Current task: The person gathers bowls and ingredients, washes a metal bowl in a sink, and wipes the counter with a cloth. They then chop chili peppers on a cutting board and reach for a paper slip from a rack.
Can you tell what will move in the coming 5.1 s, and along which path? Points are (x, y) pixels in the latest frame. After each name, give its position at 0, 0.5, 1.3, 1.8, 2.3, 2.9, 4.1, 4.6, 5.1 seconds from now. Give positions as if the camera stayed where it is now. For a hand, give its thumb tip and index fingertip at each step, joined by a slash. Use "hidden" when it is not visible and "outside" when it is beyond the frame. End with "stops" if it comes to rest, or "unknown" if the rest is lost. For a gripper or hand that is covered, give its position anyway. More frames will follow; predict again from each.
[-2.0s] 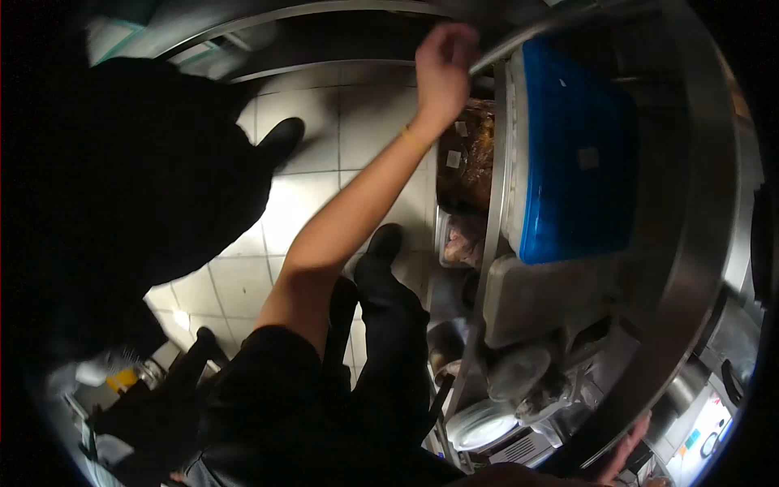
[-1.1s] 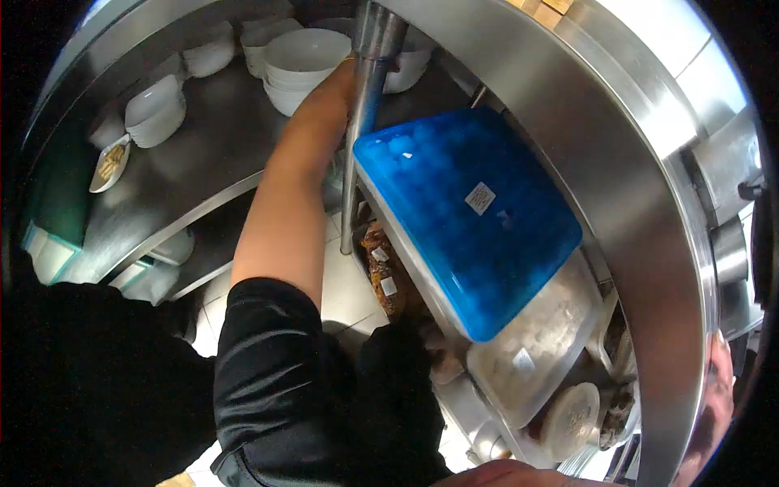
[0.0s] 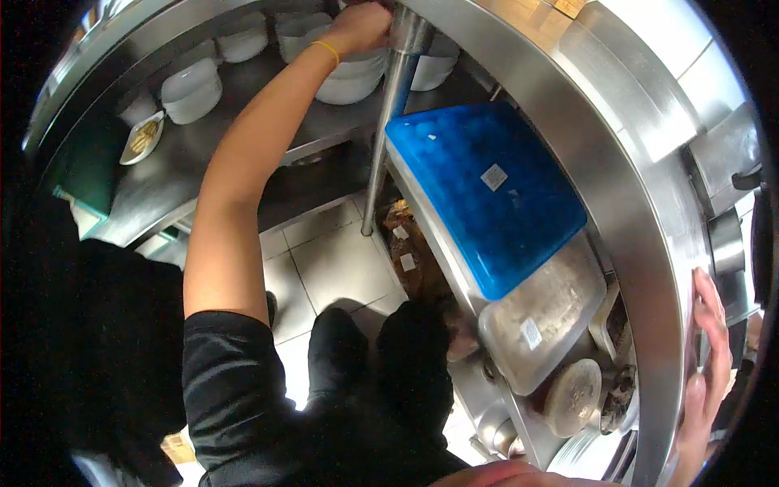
white ceramic bowl: (347, 39) (241, 105) (231, 123) (231, 123) (231, 123) (231, 123) (257, 157) outside hidden
white ceramic bowl: hidden (449, 117) (442, 71) (438, 75) (434, 74) (304, 40) outside hidden hidden
left hand: (383, 32)/(391, 12) (269, 125)/(262, 115) (423, 62)/(431, 48) (422, 60)/(425, 49) (420, 60)/(418, 50) (330, 45)/(329, 33) outside unknown
right hand: (694, 383)/(695, 303) (694, 404)/(701, 334) unknown

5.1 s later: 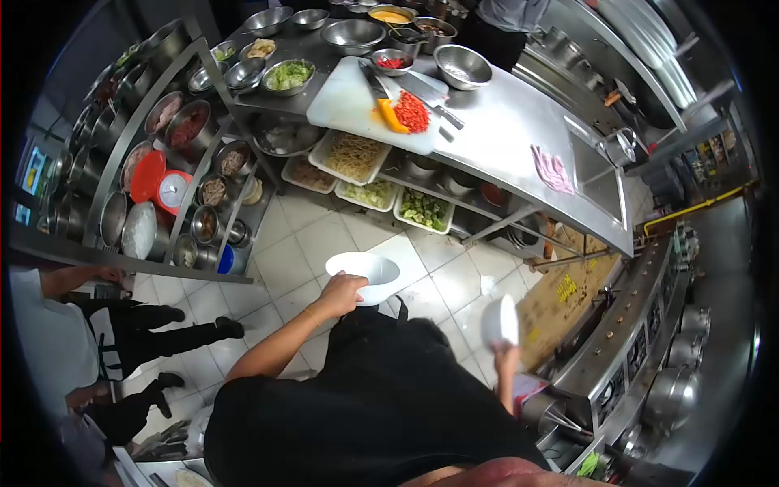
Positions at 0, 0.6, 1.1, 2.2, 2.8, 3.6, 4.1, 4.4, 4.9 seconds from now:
white ceramic bowl: (500, 324) (389, 46) (292, 29) (297, 40) stops
white ceramic bowl: (363, 276) (336, 173) (264, 137) (248, 32) (260, 27) stops
perforated steel colander: (268, 21) (268, 21) (268, 21) outside (384, 2) (500, 103) (538, 229) (499, 256) (517, 248)
small empty steel bowl: (310, 18) (310, 18) (310, 18) (310, 18) (310, 18) (343, 27) (377, 38) (293, 53) hidden
left hand: (360, 298)/(363, 289) (345, 189)/(339, 184) (268, 149)/(265, 143) (246, 41)/(246, 37) (267, 25)/(269, 23) (308, 18)/(299, 18) (354, 22)/(352, 20) (291, 49)/(284, 55) (239, 71)/(235, 68)
right hand: (490, 340)/(500, 340) (408, 69)/(409, 58) (288, 40)/(290, 37) outside/(286, 1) (393, 24)/(389, 25) (483, 133)/(483, 136) (523, 245)/(528, 251) (497, 266)/(502, 268) (508, 268)/(510, 272)

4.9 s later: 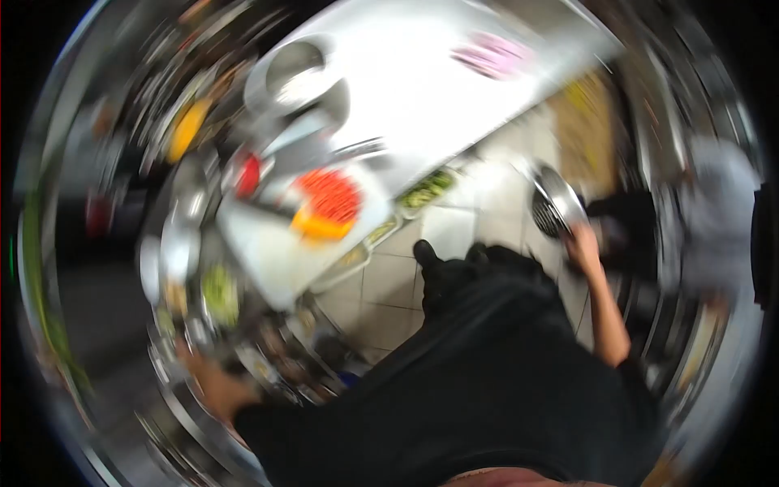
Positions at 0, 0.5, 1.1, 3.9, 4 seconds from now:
perforated steel colander: (554, 202) (586, 151) hidden hidden hidden
left hand: (191, 323)/(186, 324) (254, 318)/(245, 318) (487, 311)/(482, 299) outside outside
right hand: (561, 229)/(566, 228) (573, 176)/(570, 176) (543, 122)/(538, 117) (145, 344)/(137, 342) (156, 326)/(148, 324)

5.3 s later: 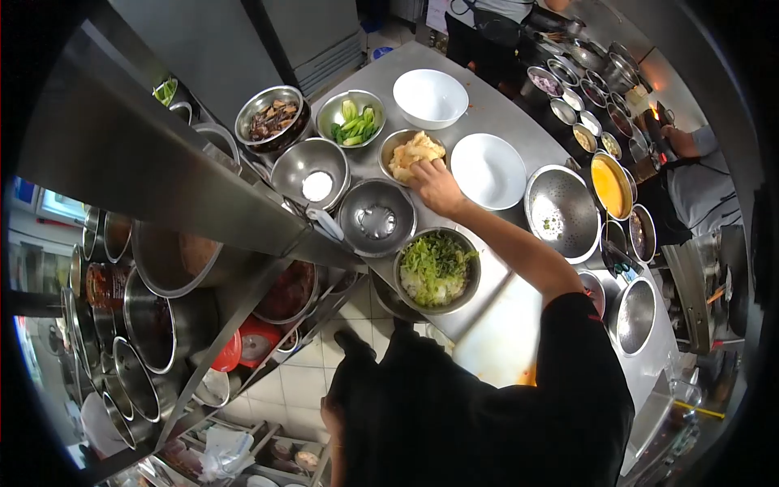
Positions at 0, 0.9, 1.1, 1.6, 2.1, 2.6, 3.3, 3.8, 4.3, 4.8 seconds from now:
small steel bowl with pale fried pieces: (411, 156) (461, 102) (521, 106) (524, 129) stops
right hand: (418, 185)/(416, 176) (472, 136)/(467, 127) (517, 124)/(514, 115) (521, 143)/(520, 138) (535, 133)/(540, 122) (525, 129)/(525, 125) (532, 121)/(530, 119) (535, 113)/(536, 105) (526, 103)/(531, 100) (526, 143)/(528, 131)

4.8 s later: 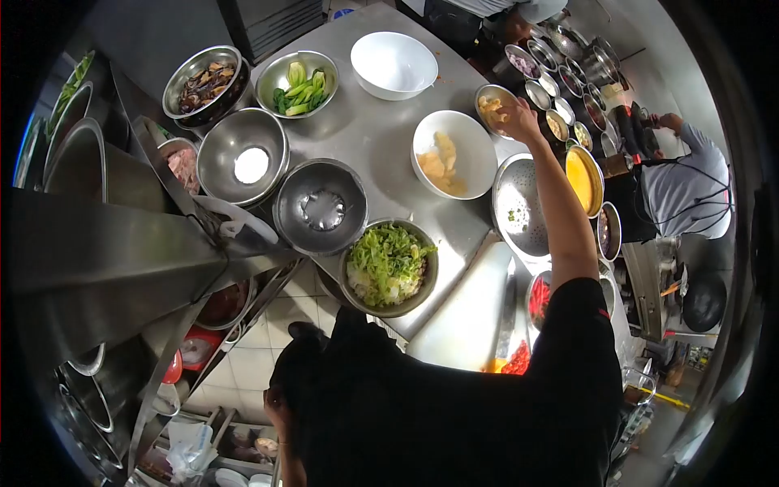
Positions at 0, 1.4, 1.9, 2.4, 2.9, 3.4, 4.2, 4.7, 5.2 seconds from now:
small steel bowl with pale fried pieces: (498, 110) (498, 110) (498, 110) (496, 110) (476, 102) stops
right hand: (498, 125)/(502, 112) (496, 105)/(499, 100) (504, 98)/(498, 99) (519, 119)/(519, 117) (500, 115)/(481, 91) (472, 76)/(470, 62) (479, 113)/(473, 93) (477, 102)/(481, 97) (478, 105)/(478, 100)

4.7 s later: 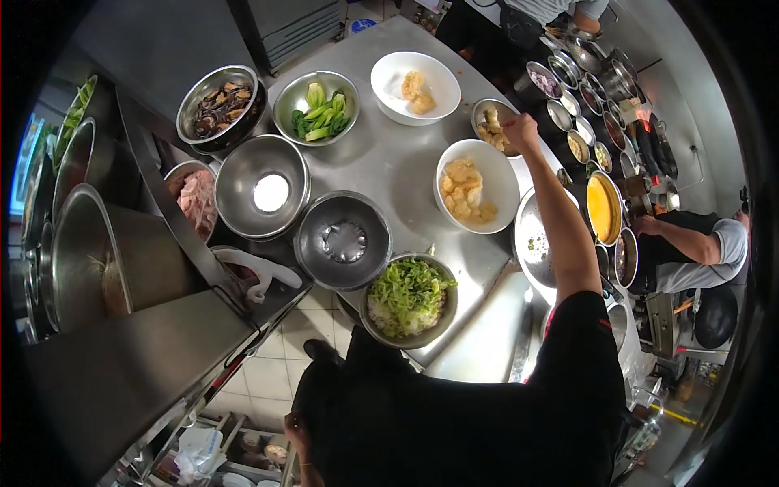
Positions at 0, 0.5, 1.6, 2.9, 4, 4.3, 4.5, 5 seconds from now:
small steel bowl with pale fried pieces: (497, 127) (497, 127) (497, 127) (497, 127) (530, 393) (483, 469) outside outside
left hand: (297, 413)/(299, 411) (301, 417)/(302, 413) (300, 416)/(302, 414) (305, 421)/(305, 417) (329, 413)/(330, 409) (395, 461)/(401, 454) outside/(472, 478) outside/(535, 483)
right hand: (500, 126)/(503, 121) (501, 129)/(501, 124) (498, 141)/(506, 135) (495, 123)/(502, 119) (554, 394)/(554, 391) (497, 474)/(498, 473) outside outside

